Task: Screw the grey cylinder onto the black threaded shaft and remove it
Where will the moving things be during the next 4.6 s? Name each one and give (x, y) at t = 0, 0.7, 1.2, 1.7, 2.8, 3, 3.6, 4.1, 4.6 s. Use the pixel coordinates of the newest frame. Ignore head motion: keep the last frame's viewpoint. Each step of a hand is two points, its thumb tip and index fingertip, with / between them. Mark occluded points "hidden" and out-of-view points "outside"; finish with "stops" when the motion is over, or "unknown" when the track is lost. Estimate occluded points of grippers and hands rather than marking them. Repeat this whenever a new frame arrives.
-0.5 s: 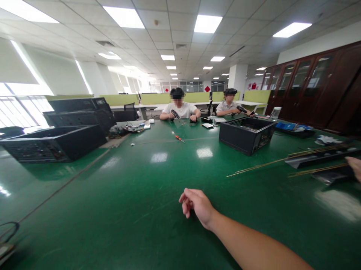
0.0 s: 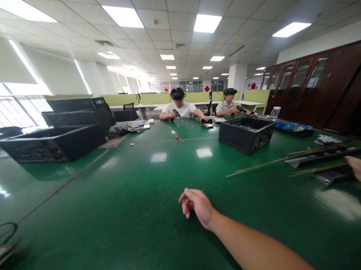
small metal coil spring: hidden (185, 188) (189, 193) (189, 192) (191, 192) (191, 192) (192, 191) stops
right hand: (185, 188)/(180, 202) (193, 200)/(190, 180) (190, 198)/(188, 188) (187, 197)/(187, 193) (187, 194)/(189, 194) (187, 194)/(189, 194) (189, 192)/(190, 193) (189, 190)/(191, 192) (189, 189)/(191, 192)

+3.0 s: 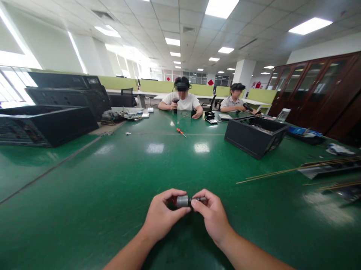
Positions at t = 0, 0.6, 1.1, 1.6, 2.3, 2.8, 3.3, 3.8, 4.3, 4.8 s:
grey cylinder with black shaft: (184, 201) (184, 201) (183, 200) (182, 199) (182, 198) (181, 198) (180, 196) (179, 196) stops
left hand: (188, 208)/(185, 197) (188, 208)/(185, 196) (187, 207)/(184, 195) (188, 206)/(184, 194) (187, 205)/(183, 193) (187, 204)/(183, 192) (186, 203)/(182, 191) (185, 201)/(181, 190) (183, 198)/(180, 188) (183, 198)/(180, 188)
right hand: (192, 202)/(193, 202) (194, 201)/(195, 201) (195, 198)/(196, 200) (195, 197)/(196, 200) (196, 196)/(196, 200) (196, 194)/(197, 199) stops

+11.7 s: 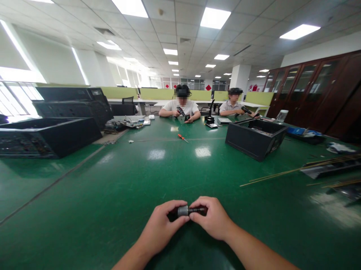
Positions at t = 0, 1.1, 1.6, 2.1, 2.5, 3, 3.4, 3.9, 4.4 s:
grey cylinder with black shaft: (184, 211) (184, 211) (184, 211) (183, 209) (181, 208) (181, 208) (179, 206) (179, 206) (176, 202)
small metal coil spring: (194, 210) (195, 210) (195, 209) (196, 207) (197, 206) (197, 206) (199, 203) (199, 203) (203, 200)
left hand: (187, 217)/(188, 207) (186, 217)/(188, 205) (186, 217)/(187, 206) (185, 215)/(186, 204) (184, 213)/(184, 202) (183, 213)/(183, 202) (182, 211)/(181, 201) (181, 210)/(180, 200) (179, 208)/(177, 199)
right hand: (191, 216)/(189, 213) (192, 215)/(191, 213) (193, 214)/(191, 212) (193, 212)/(192, 211) (194, 212)/(193, 208) (195, 212)/(194, 207) (195, 209)/(194, 206) (196, 209)/(196, 204) (198, 207)/(198, 200)

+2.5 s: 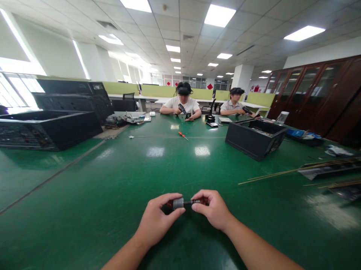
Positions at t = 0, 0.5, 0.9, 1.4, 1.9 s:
grey cylinder with black shaft: (180, 203) (180, 203) (178, 201) (177, 201) (175, 198)
small metal coil spring: (195, 202) (196, 202) (197, 199) (198, 199) (201, 196)
left hand: (183, 208)/(183, 198) (182, 208)/(182, 197) (181, 206)/(180, 197) (180, 205)/(179, 196) (178, 203)/(175, 194)
right hand: (192, 207)/(192, 204) (193, 207)/(192, 202) (193, 204)/(192, 201) (195, 204)/(194, 200) (196, 203)/(197, 196)

